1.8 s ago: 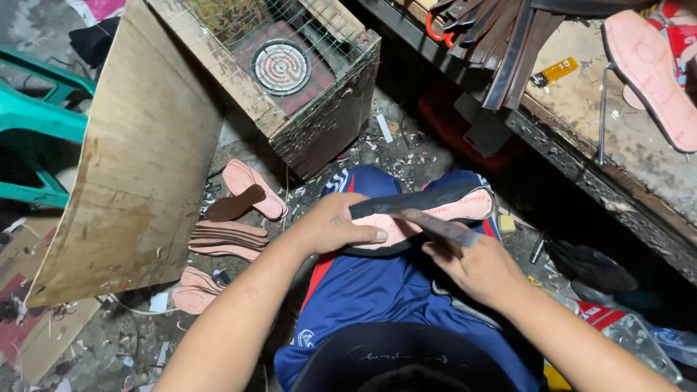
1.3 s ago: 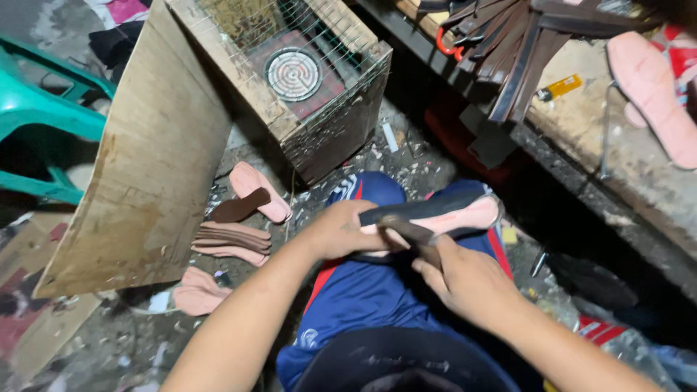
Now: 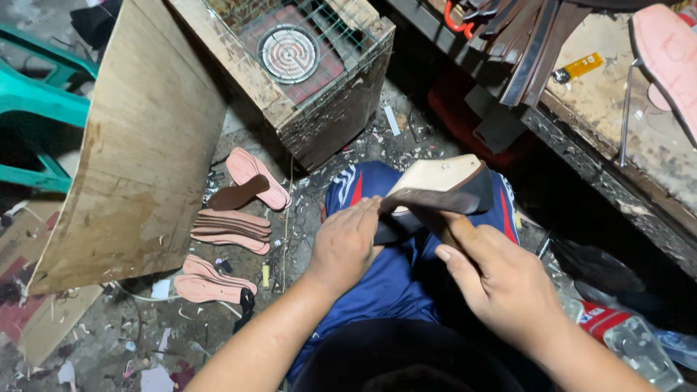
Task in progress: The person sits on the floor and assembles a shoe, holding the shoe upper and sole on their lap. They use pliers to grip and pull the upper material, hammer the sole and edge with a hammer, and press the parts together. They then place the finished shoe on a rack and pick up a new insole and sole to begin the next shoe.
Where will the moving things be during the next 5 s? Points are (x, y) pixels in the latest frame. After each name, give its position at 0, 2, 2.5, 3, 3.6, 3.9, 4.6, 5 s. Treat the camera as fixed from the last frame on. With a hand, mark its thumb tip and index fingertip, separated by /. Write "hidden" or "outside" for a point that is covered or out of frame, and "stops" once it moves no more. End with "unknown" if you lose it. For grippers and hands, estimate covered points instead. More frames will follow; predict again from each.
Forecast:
black shoe on a wooden last: (433, 191) (388, 182) (380, 175) (397, 227) (383, 224) (427, 252) (429, 260) (431, 240)
wooden-handled hammer: (438, 220) outside stops
left hand: (380, 242)/(378, 199) (375, 218)/(376, 202) (370, 213)/(372, 197) (357, 209)/(407, 203) (345, 181)/(400, 194) (417, 200)/(452, 213) (425, 224)/(448, 227) (419, 237)/(436, 210)

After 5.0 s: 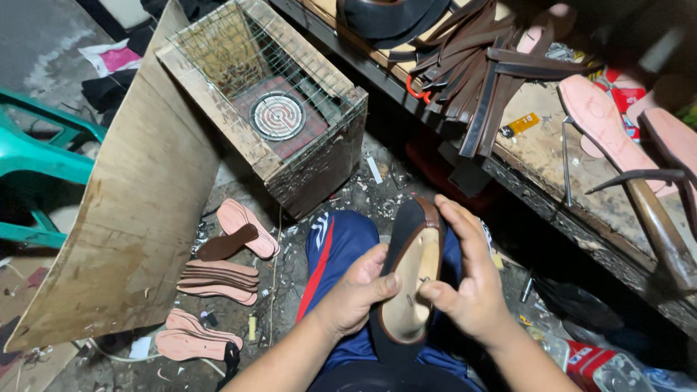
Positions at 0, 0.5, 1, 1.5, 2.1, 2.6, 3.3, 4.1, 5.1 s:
black shoe on a wooden last: (409, 278) (392, 294) (375, 298) (383, 291) (413, 305) (406, 281) (380, 329) (323, 227) (338, 224)
grey-handled pliers: (474, 350) (474, 350) (474, 350) (474, 350) (474, 350) hidden hidden (490, 351) (357, 295)
left hand: (398, 275)/(414, 250) (382, 291)/(397, 264) (381, 273)/(353, 207) (372, 260)/(343, 224) (406, 325)/(427, 271) (371, 279)/(397, 252) (361, 307)/(376, 259) (282, 153)/(292, 163) (340, 179)/(342, 188)
right hand: (425, 285)/(448, 205) (390, 262)/(392, 209) (352, 256)/(345, 227) (375, 239)/(356, 222) (458, 300)/(444, 268) (443, 340)/(435, 253) (406, 374)/(417, 328) (474, 353)/(494, 326) (361, 274)/(325, 279)

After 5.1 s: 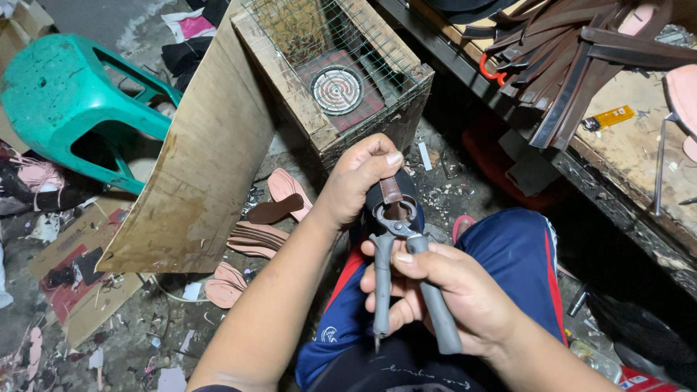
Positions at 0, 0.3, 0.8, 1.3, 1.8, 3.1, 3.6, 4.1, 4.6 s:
black shoe on a wooden last: (387, 201) (389, 204) (403, 214) (380, 211) (379, 200) (406, 212) (404, 207) (413, 208) (387, 197)
grey-handled pliers: (407, 267) (412, 271) (419, 280) (432, 304) (629, 172) (454, 214) (439, 250) (447, 245) (419, 243)
left hand: (394, 156)/(395, 165) (396, 161)/(395, 170) (411, 179)/(408, 184) (372, 139)/(378, 148) (373, 143)/(380, 150) (399, 174)/(396, 180) (405, 164)/(396, 173) (412, 168)/(404, 176) (380, 153)/(378, 160)
right hand: (406, 251)/(368, 251) (409, 251)/(369, 253) (410, 259)/(386, 266) (412, 282)/(399, 294) (625, 150)/(603, 147) (412, 218)/(432, 186) (433, 277)/(428, 237) (427, 255)/(445, 242) (404, 263)/(401, 260)

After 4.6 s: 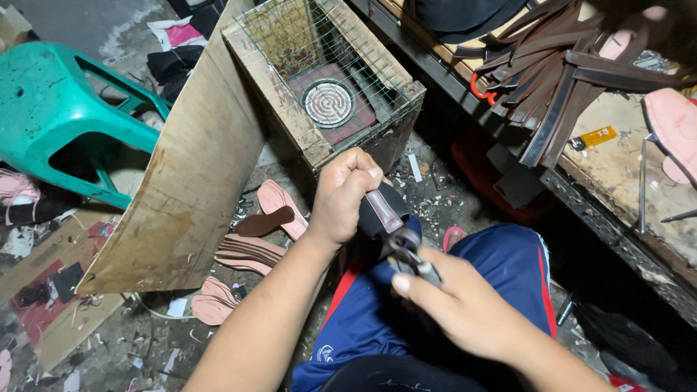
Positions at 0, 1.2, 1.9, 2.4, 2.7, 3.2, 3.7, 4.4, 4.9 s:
black shoe on a wooden last: (381, 216) (417, 188) (381, 224) (402, 231) (395, 234) (364, 212) (352, 207) (376, 227) (368, 215)
grey-handled pliers: (414, 261) (440, 212) (417, 297) (434, 287) (431, 283) (393, 233) (374, 245) (409, 250) (389, 227)
left hand: (374, 171)/(372, 178) (399, 145)/(393, 166) (385, 173)/(386, 185) (395, 183)/(403, 198) (383, 188)/(389, 202) (360, 201)/(356, 170) (351, 221)/(361, 183) (378, 238)/(397, 203) (369, 218)/(378, 191)
right hand: (399, 283)/(396, 280) (458, 246)/(454, 201) (410, 324)/(402, 270) (423, 309)/(427, 261) (428, 304)/(435, 285) (399, 253)/(413, 250) (371, 273)/(370, 264) (404, 280)/(412, 267) (391, 251)/(402, 231)

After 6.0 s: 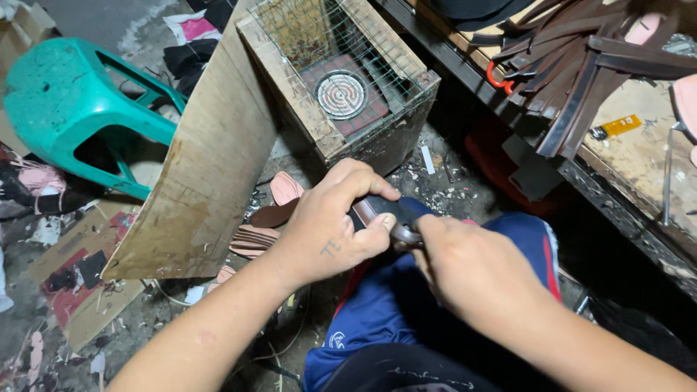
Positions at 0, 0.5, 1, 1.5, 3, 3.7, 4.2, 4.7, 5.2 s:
black shoe on a wooden last: (390, 216) (424, 223) (443, 240) (432, 240) (433, 238) (434, 242) (435, 241) (436, 242) (453, 249)
grey-handled pliers: (407, 236) (440, 238) (454, 256) (437, 295) (427, 261) (421, 265) (409, 276) (429, 302) (471, 324)
left hand: (383, 225)/(386, 197) (420, 228)/(427, 206) (426, 252)/(436, 224) (407, 244)/(418, 219) (417, 250)/(418, 222) (409, 254)/(405, 222) (400, 249)/(394, 220) (403, 248)/(403, 222) (398, 240)/(399, 228)
right hand: (423, 257)/(432, 242) (452, 261)/(455, 250) (463, 278)/(463, 266) (423, 300)/(408, 277) (435, 280)/(443, 271) (422, 276)/(435, 273) (399, 296)/(403, 286) (403, 290)/(401, 278) (473, 353)/(466, 302)

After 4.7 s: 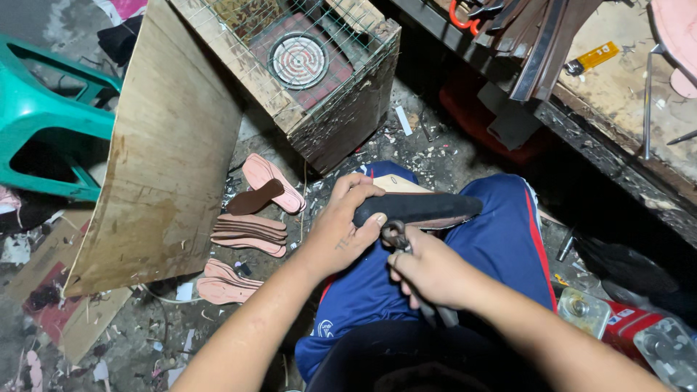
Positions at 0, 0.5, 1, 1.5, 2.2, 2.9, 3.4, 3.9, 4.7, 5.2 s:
black shoe on a wooden last: (416, 208) (436, 212) (443, 221) (454, 214) (462, 209) (446, 220) (420, 239) (429, 242) (438, 241) (436, 243)
wooden-handled hammer: (684, 137) (684, 137) outside (608, 203) (439, 210) (664, 140) outside stops
grey-handled pliers: (414, 272) (458, 288) (509, 324) (509, 324) (509, 324) (509, 324) (509, 324) (585, 329) (520, 226) (513, 216)
left hand: (383, 220)/(380, 192) (378, 211)/(379, 198) (394, 212)/(388, 198) (407, 237)/(404, 184) (411, 237)/(407, 184) (402, 244)/(397, 186) (416, 185)/(422, 147) (464, 232)/(485, 169) (475, 241)/(501, 188) (480, 214)/(496, 186)
right hand: (390, 261)/(387, 248) (466, 311)/(454, 262) (669, 189)/outside (600, 209)/(594, 204) (441, 244)/(465, 234) (643, 181)/(686, 166) (547, 259)/(568, 240) (563, 325)/(573, 303) (504, 254)/(505, 235) (510, 236)/(513, 230)

